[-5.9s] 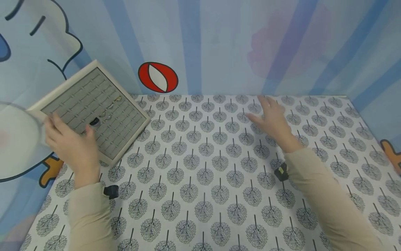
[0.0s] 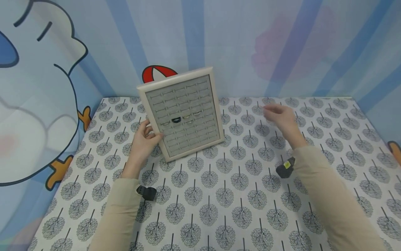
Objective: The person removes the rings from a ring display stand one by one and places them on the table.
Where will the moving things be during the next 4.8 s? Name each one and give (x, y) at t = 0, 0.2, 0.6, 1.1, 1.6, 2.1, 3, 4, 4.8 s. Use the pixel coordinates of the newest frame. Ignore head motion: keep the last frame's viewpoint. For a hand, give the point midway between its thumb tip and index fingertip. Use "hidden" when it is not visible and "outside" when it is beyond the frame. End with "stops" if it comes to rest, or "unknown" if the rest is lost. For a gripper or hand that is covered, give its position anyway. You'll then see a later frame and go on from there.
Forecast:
thin gold ring: (264, 109) (272, 115) (275, 124) (273, 128) stops
right hand: (258, 110) (265, 116) (270, 123) (268, 127) (270, 127) (260, 115) (208, 114) (197, 117) (199, 117)

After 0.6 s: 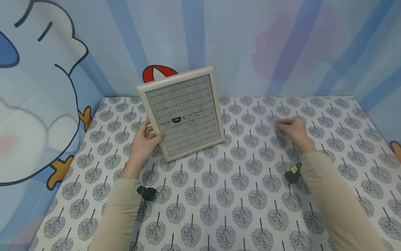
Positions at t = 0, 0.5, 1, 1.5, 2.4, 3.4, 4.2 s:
right hand: (270, 123) (269, 127) (271, 126) (260, 115) (208, 114) (198, 116) (199, 117)

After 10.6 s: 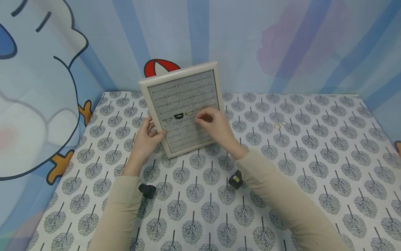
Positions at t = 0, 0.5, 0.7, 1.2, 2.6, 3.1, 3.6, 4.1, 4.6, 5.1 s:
delicate ring with small ornament: (195, 120) (224, 107) (240, 107) (274, 114) (282, 126) stops
right hand: (197, 120) (224, 110) (238, 108) (268, 114) (278, 127) (269, 112) (237, 103) (203, 113) (192, 114) (189, 115)

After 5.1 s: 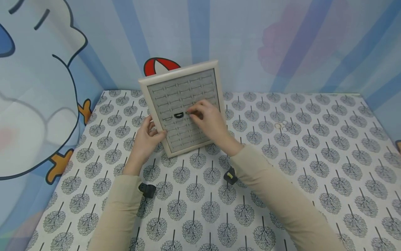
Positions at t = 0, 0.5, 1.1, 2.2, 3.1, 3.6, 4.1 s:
gold band ring: (189, 112) (188, 113) (191, 112) (189, 113) (238, 103) (268, 115) (284, 124)
right hand: (190, 114) (189, 114) (194, 114) (190, 114) (235, 104) (263, 114) (279, 125)

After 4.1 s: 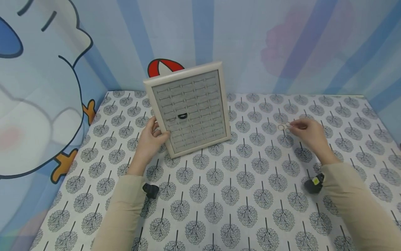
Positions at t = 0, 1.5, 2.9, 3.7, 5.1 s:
gold band ring: (288, 125) (295, 136) stops
wide black ring: (182, 116) (182, 116) (182, 116) (182, 117) (197, 114)
right hand: (282, 126) (286, 128) (197, 115) (184, 120) (198, 115)

